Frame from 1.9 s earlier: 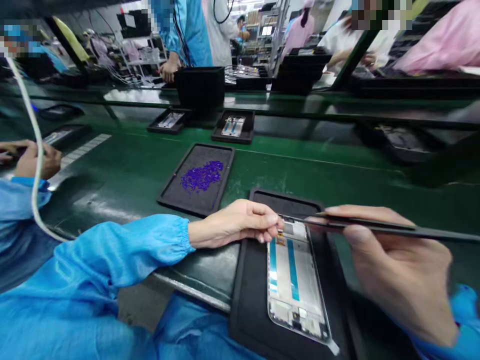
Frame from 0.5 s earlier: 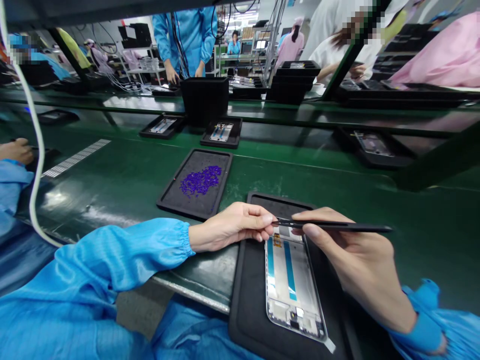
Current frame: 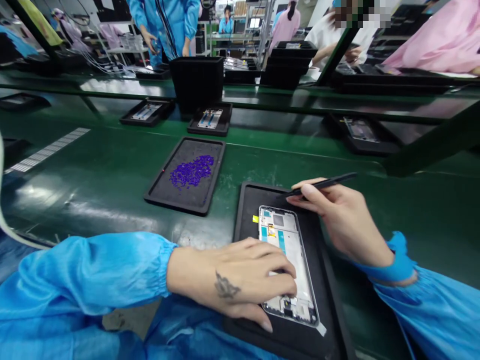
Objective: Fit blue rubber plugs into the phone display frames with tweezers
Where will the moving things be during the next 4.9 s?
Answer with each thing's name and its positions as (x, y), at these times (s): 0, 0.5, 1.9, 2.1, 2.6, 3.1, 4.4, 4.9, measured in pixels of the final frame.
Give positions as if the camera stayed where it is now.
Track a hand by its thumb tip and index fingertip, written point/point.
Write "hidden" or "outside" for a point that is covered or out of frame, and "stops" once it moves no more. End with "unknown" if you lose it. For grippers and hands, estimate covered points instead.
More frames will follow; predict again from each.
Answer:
black tweezers: (323, 184) (308, 189) (314, 194) (310, 196) (306, 198) (308, 198) (316, 192) (419, 179)
black foam tray: (289, 270) (289, 270) (289, 270) (289, 270) (289, 270) (289, 270) (289, 270) (280, 241)
phone display frame: (287, 265) (293, 266) (300, 265) (300, 265) (299, 264) (300, 265) (282, 260) (269, 229)
small blue rubber plug: (285, 196) (272, 203) (274, 204) (273, 206) (268, 207) (270, 207) hidden hidden
left hand: (284, 332)/(289, 297) (285, 330)/(281, 290) (292, 324)/(283, 285) (292, 332)/(282, 273) (295, 341)/(281, 269) (297, 343)/(282, 270) (270, 317)/(265, 283) (247, 286)/(235, 281)
right hand: (300, 182)/(296, 187) (290, 189)/(287, 193) (293, 198)/(286, 201) (290, 200)/(281, 206) (288, 200)/(279, 205) (289, 202)/(281, 208) (296, 193)/(290, 193) (382, 171)/(365, 171)

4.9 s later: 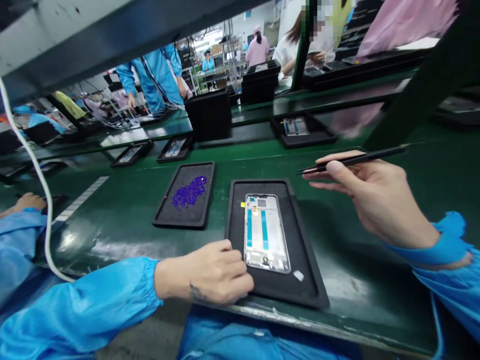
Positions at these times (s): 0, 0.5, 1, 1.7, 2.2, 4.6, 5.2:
black tweezers: (353, 160) (346, 211) (320, 258) (326, 241) (354, 176) (302, 184) (306, 204)
black foam tray: (271, 240) (260, 152) (259, 135) (187, 156) stops
phone display frame: (265, 232) (268, 147) (265, 132) (188, 155) stops
black foam tray: (301, 129) (301, 129) (301, 129) (301, 135) (281, 250) (270, 262) (270, 262)
phone display frame: (295, 126) (295, 126) (295, 126) (295, 131) (266, 228) (269, 264) (269, 264)
left hand: (247, 287)/(235, 284) (241, 171)/(241, 167) (242, 153)/(243, 147) (286, 153)/(286, 148) (254, 293)/(246, 285) (187, 203)/(189, 207) (255, 209)/(251, 211)
right hand: (322, 161)/(317, 163) (324, 211)/(308, 209) (309, 256)/(292, 252) (313, 242)/(296, 236) (321, 172)/(317, 170) (282, 186)/(281, 189) (282, 203)/(276, 204)

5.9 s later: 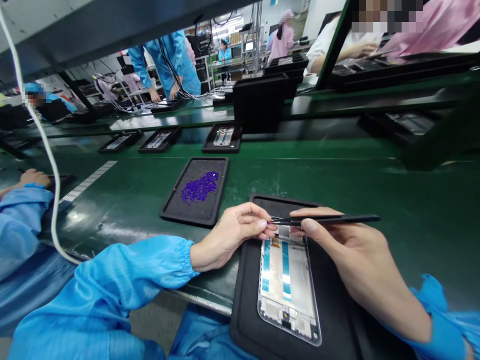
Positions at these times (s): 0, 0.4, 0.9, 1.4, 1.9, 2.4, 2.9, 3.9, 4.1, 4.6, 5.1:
black tweezers: (326, 219) (318, 215) (318, 216) (315, 198) (308, 202) (310, 206) (307, 208) (309, 205) stops
phone display frame: (288, 282) (288, 282) (288, 282) (288, 276) (295, 278) (307, 281) (309, 281) (304, 277) stops
small blue rubber plug: (270, 221) (269, 227) (270, 228) (279, 210) (272, 217) (271, 221) (269, 220) (273, 218) stops
left hand: (275, 222)/(269, 220) (278, 225)/(273, 222) (278, 226)/(274, 223) (281, 329)/(292, 304) (281, 336)/(296, 307) (290, 346)/(297, 308) (289, 348)/(302, 306) outside/(288, 283) stops
right hand: (299, 217)/(291, 218) (295, 215)/(287, 216) (295, 215)/(289, 218) (297, 197)/(296, 200) (291, 202)/(289, 206) (291, 207)/(289, 216) (288, 211)/(287, 217) (289, 209)/(285, 217) (289, 209)/(284, 216) stops

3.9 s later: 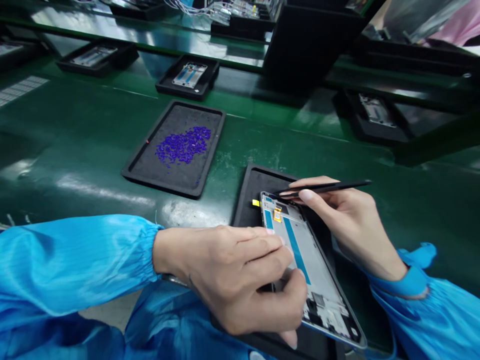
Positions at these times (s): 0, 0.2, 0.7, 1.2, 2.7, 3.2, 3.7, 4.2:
black tweezers: (325, 187) (325, 187) (325, 187) (326, 186) (325, 186) (324, 191) (323, 190) (336, 184)
phone display frame: (305, 266) (305, 266) (305, 266) (304, 267) (305, 267) (305, 268) (304, 267) (277, 255)
left hand: (302, 359)/(288, 273) (297, 359)/(289, 274) (299, 358)/(288, 273) (300, 358)/(289, 273) outside/(290, 275) outside/(291, 275) (293, 359)/(289, 275) (271, 329)/(273, 281)
right hand: (298, 188)/(287, 195) (299, 188)/(287, 194) (301, 187)/(290, 191) (300, 188)/(290, 191) (300, 187)/(290, 191) (298, 191)/(289, 197) (299, 191)/(288, 198) (313, 184)/(299, 183)

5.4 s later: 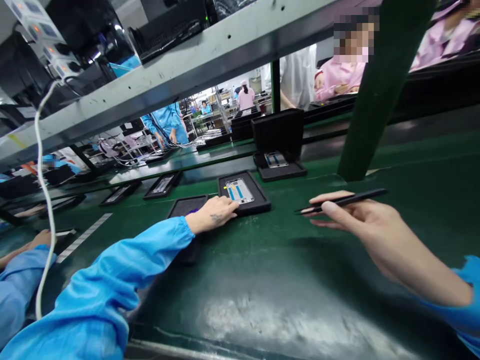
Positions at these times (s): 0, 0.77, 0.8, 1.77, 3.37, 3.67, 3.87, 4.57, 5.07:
black tweezers: (341, 201) (306, 237) (307, 237) (304, 205) hidden hidden (274, 208) (275, 230) (271, 234)
black foam tray: (243, 193) (223, 172) stops
phone display frame: (239, 191) (222, 171) stops
black foam tray: (279, 165) (275, 167) (276, 166) (258, 270) (259, 297) stops
phone display frame: (276, 160) (271, 161) (272, 161) (252, 248) (261, 296) stops
left hand: (234, 214)/(233, 209) (259, 183)/(260, 175) (262, 184)/(263, 175) (237, 321)/(235, 315) (180, 233)/(179, 235) (178, 233)/(179, 238) (197, 238)/(201, 243) (237, 239)/(240, 237) (242, 247)/(245, 245)
right hand: (318, 201)/(309, 203) (292, 237)/(286, 247) (292, 237)/(286, 246) (285, 203)/(285, 203) unknown

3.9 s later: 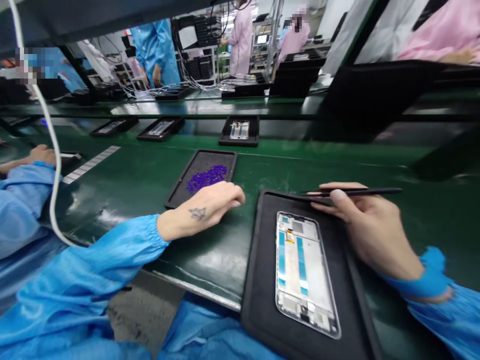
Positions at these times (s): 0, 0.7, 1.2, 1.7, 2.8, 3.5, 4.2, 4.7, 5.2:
black tweezers: (351, 192) (364, 222) (353, 225) (350, 225) (344, 222) (356, 222) (351, 233) (343, 232) (354, 208)
small blue rubber plug: hidden (295, 217) (290, 225) (289, 225) (290, 232) (290, 227) (286, 232) (284, 234) (298, 216)
left hand: (237, 202)/(238, 208) (296, 217)/(291, 214) (294, 226)/(293, 223) (291, 226)/(296, 223) (290, 236)/(285, 237) (291, 227)/(285, 225) (287, 234)/(288, 230) (283, 234)/(291, 235) (302, 272)/(304, 263)
right hand: (328, 189)/(321, 187) (335, 216)/(318, 215) (324, 219)/(311, 219) (321, 221)/(311, 222) (316, 220)/(307, 228) (327, 218)/(314, 226) (318, 227)/(306, 226) (314, 228)/(303, 231) (328, 207)/(322, 210)

